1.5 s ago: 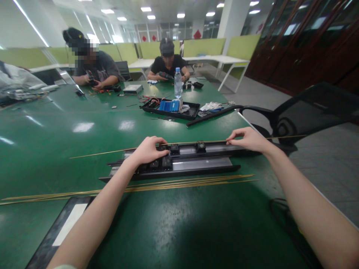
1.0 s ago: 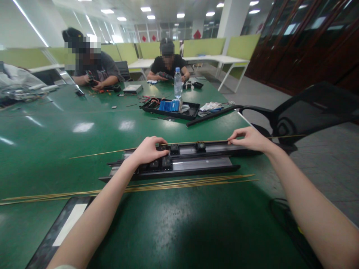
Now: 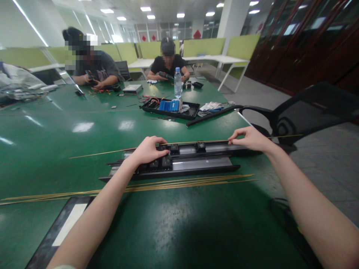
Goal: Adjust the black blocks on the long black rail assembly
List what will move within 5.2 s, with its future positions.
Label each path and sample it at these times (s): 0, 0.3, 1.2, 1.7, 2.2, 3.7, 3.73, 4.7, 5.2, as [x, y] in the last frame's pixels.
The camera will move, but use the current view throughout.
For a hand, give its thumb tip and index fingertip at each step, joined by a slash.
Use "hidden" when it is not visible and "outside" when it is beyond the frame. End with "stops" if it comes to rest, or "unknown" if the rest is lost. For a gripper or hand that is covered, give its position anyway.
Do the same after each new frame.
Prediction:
right hand: [231, 141]/[231, 143] [233, 141]/[232, 143] [240, 142]/[240, 142] [246, 141]/[245, 141] [251, 140]/[250, 140] [207, 142]/[204, 142] stops

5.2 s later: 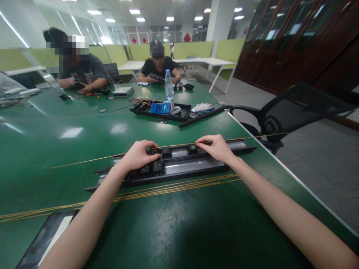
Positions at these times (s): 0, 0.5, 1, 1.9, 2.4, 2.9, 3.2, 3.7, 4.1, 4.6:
right hand: [198, 144]/[195, 144] [199, 143]/[196, 145] [200, 143]/[198, 144] [207, 142]/[205, 143] [212, 143]/[211, 143] [215, 142]/[215, 142] [216, 142]/[216, 142] [218, 142]/[218, 142] [219, 142]/[220, 141] [222, 142]/[222, 141]

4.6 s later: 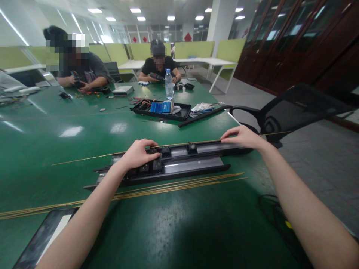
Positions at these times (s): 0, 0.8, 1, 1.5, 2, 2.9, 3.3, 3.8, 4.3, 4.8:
right hand: [221, 141]/[221, 141] [227, 141]/[226, 140] [228, 141]/[227, 140] [230, 141]/[229, 140] [232, 140]/[231, 139] [236, 139]/[236, 138] [238, 139]/[239, 138] [242, 139]/[242, 138] unknown

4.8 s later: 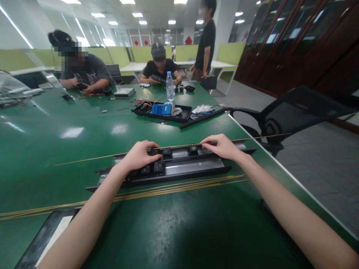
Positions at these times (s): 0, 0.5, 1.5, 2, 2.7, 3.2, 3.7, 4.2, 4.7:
left hand: [161, 155]/[159, 150] [159, 143]/[160, 150] [156, 137]/[162, 148] [150, 130]/[162, 143] [120, 127]/[141, 134] [138, 128]/[147, 144] [153, 152]/[155, 147] [150, 151]/[153, 149] [152, 150]/[153, 150]

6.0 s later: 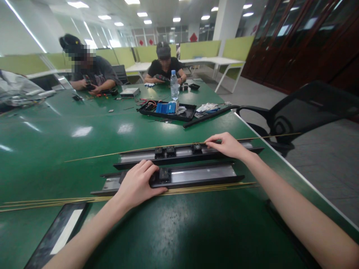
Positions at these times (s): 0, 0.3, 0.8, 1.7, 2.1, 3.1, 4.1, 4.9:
left hand: [165, 187]/[158, 175] [160, 163]/[156, 151] [162, 152]/[159, 146] [164, 156]/[160, 150] [165, 156]/[162, 151] stops

